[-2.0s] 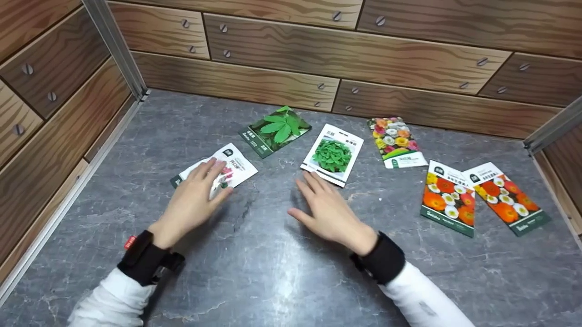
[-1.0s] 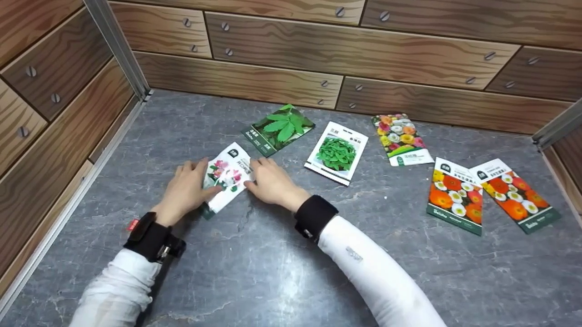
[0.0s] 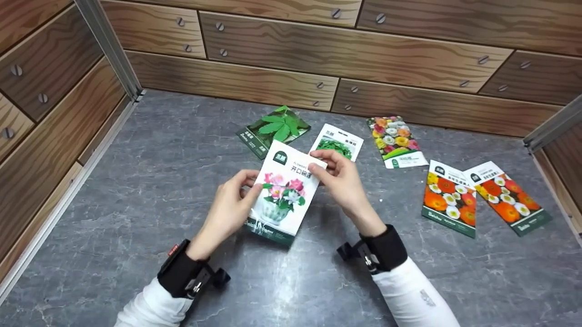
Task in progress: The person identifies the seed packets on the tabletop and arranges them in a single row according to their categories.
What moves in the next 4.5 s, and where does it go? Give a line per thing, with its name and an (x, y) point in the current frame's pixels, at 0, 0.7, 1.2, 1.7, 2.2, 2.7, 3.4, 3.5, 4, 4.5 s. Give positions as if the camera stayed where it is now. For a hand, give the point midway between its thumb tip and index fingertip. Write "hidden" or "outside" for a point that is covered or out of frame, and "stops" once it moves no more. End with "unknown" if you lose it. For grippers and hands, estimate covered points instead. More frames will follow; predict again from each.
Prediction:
white seed packet with pink lotus flowers: (285, 193) (280, 189) (276, 198) (275, 216) (273, 213) (274, 213) (249, 208) (241, 205) (212, 196) (207, 195)
left hand: (271, 185) (268, 181) (268, 195) (275, 217) (281, 226) (280, 226) (258, 219) (251, 217) (222, 207) (217, 207)
right hand: (317, 166) (313, 179) (313, 182) (302, 208) (292, 227) (292, 228) (268, 220) (262, 218) (234, 209) (230, 207)

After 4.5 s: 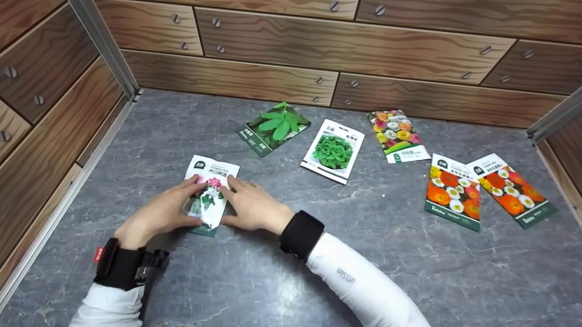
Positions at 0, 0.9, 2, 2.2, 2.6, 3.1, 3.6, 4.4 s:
dark green seed packet with mimosa leaves: (275, 129) (275, 129) (275, 127) (275, 128) (279, 126) (291, 154) (297, 183) (292, 167)
left hand: (219, 205) (257, 180) (282, 165) (282, 167) (282, 173) (271, 159) (281, 178) (275, 172)
right hand: (231, 205) (289, 175) (306, 133) (307, 131) (316, 126) (333, 145) (332, 160) (327, 162)

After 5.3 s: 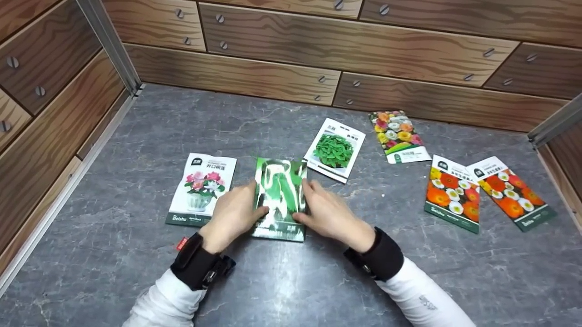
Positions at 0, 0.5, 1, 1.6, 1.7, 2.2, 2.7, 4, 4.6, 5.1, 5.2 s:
dark green seed packet with mimosa leaves: (279, 199) (279, 204) (276, 202) (262, 200) (260, 199) (257, 199) stops
white seed packet with green mint: (335, 150) (335, 150) (335, 150) (335, 150) (335, 150) (335, 150) (335, 150) (335, 150) (328, 166) stops
left hand: (273, 199) (280, 210) (280, 213) (265, 210) (264, 209) (260, 209) (261, 207) (303, 189) (328, 189) (329, 197) (329, 198)
right hand: (305, 201) (301, 218) (296, 219) (281, 218) (279, 217) (277, 216) (277, 216) (342, 187) (352, 195) (354, 178) (356, 174)

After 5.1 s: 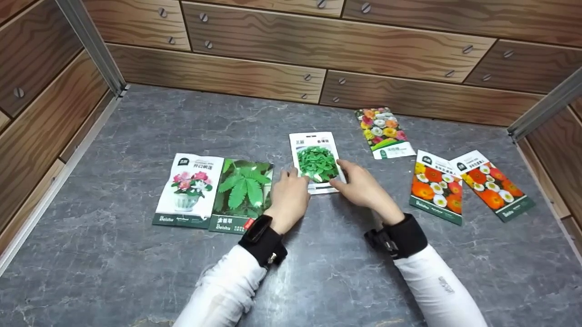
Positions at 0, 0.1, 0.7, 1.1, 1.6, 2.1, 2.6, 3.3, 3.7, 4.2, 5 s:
white seed packet with green mint: (316, 163) (315, 163) (320, 158) (319, 169) (314, 175) (312, 187) (308, 203) (307, 205) (307, 205) (302, 203) (298, 202)
left hand: (317, 194) (317, 195) (310, 168) (301, 177) (298, 180) (300, 193) (298, 215) (308, 219) (306, 219) (301, 217) (297, 216)
right hand: (341, 174) (343, 170) (350, 168) (350, 173) (347, 175) (340, 188) (336, 208) (327, 218) (326, 216) (323, 215) (321, 217)

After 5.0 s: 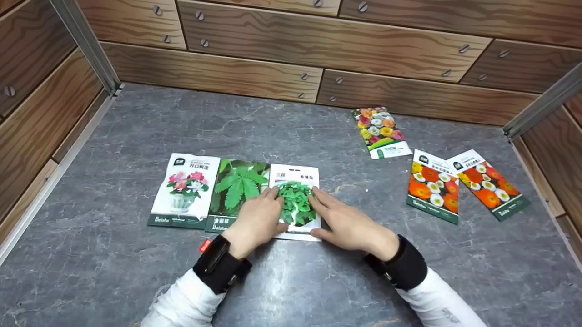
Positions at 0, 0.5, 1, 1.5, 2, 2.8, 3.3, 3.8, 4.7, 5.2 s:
seed packet with multicolored flowers: (381, 133) (381, 133) (381, 133) (382, 133) (348, 142) (337, 143) (351, 131) (348, 153) (355, 170) (355, 181)
left hand: (294, 216) (296, 211) (308, 204) (309, 181) (318, 165) (338, 179) (336, 154) (331, 162) (337, 177) (339, 187)
right hand: (318, 217) (319, 212) (348, 187) (384, 159) (352, 171) (362, 148) (370, 147) (373, 169) (388, 171) (382, 183)

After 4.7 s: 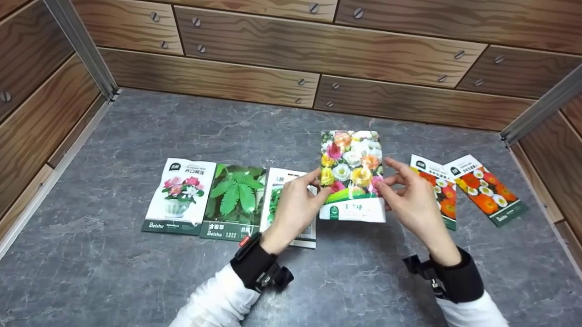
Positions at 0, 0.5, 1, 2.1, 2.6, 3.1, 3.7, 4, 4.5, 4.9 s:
seed packet with multicolored flowers: (351, 175) (351, 187) (354, 196) (346, 211) stops
seed packet with orange and white poppies: (436, 191) (436, 191) (436, 191) (436, 191) (436, 191) (436, 191) (436, 191) (436, 191) (428, 187) (410, 182)
left hand: (334, 182) (336, 192) (341, 204) (342, 232) (342, 231) (342, 233) (343, 234) (351, 224) (366, 206) (393, 209)
right hand: (384, 176) (379, 188) (378, 197) (366, 215) (365, 214) (365, 215) (373, 213) (398, 203) (434, 205) (420, 196)

